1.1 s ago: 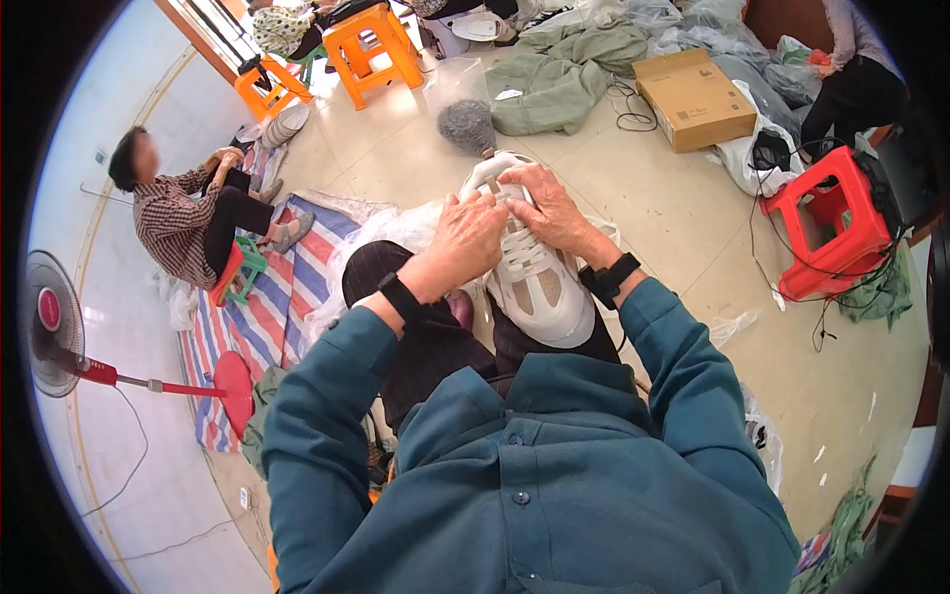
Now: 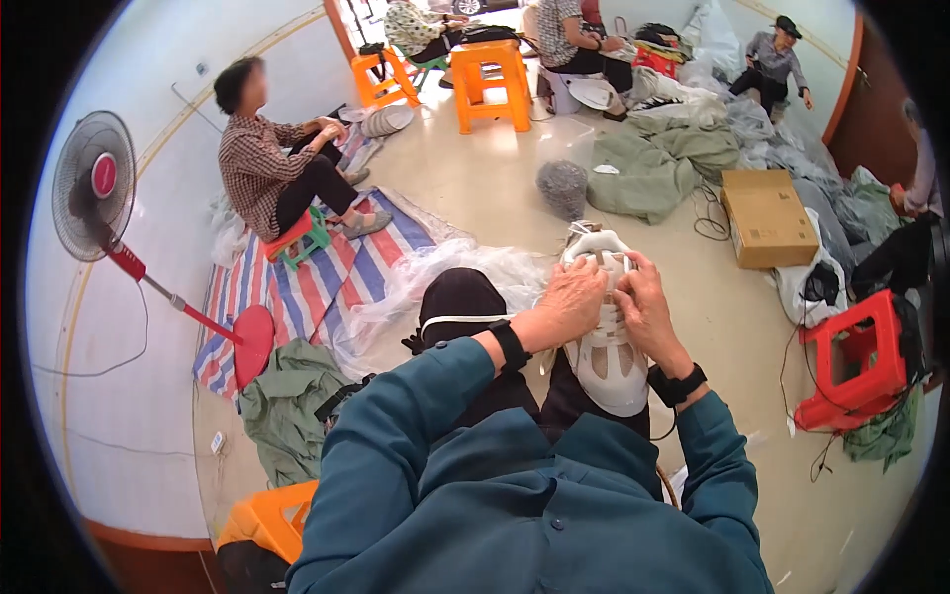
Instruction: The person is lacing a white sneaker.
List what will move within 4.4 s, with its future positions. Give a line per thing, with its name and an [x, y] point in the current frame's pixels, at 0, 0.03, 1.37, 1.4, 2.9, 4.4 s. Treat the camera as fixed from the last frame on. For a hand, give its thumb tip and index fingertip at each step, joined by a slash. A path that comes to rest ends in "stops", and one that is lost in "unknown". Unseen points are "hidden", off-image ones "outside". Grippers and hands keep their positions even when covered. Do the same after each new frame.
white shoelace: [609, 315] [610, 314] [633, 299] [634, 299] [638, 299] [582, 313]
left hand: [587, 293]/[588, 281] [590, 295]/[589, 284] [585, 298]/[589, 290] [586, 297]/[590, 289] [584, 295]/[594, 281] [560, 300]/[554, 296]
right hand: [612, 292]/[617, 287] [616, 293]/[620, 288] [805, 304]/[800, 315] [816, 311]/[812, 323] [899, 348]/[893, 358] [590, 305]/[597, 297]

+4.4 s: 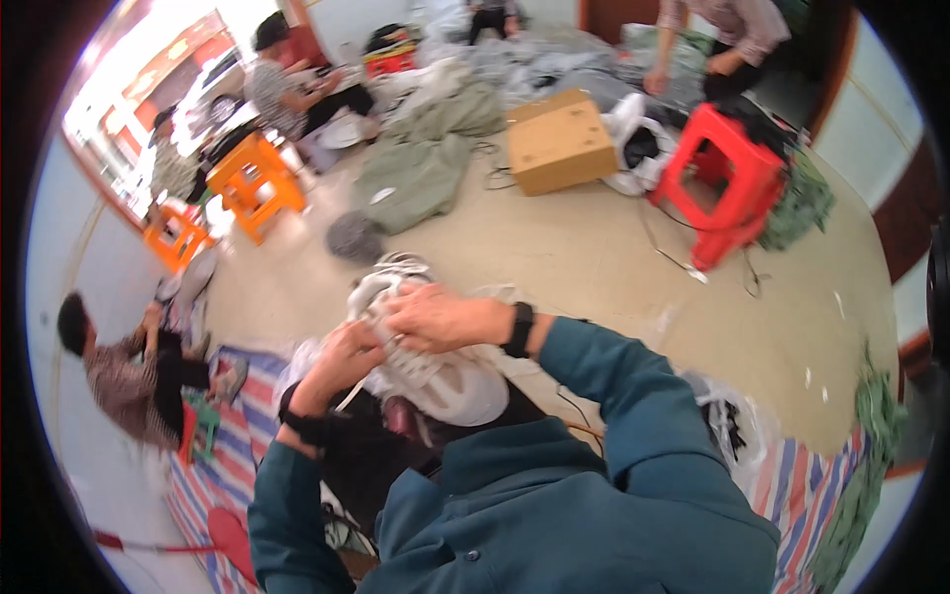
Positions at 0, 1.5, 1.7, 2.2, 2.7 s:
white shoelace: [408, 353] [436, 342] stops
left hand: [383, 356]/[378, 354] [421, 340]/[417, 340] stops
right hand: [407, 344]/[410, 332] [444, 326]/[443, 313] [445, 332]/[444, 314] [450, 338]/[449, 318] [450, 336]/[449, 321]

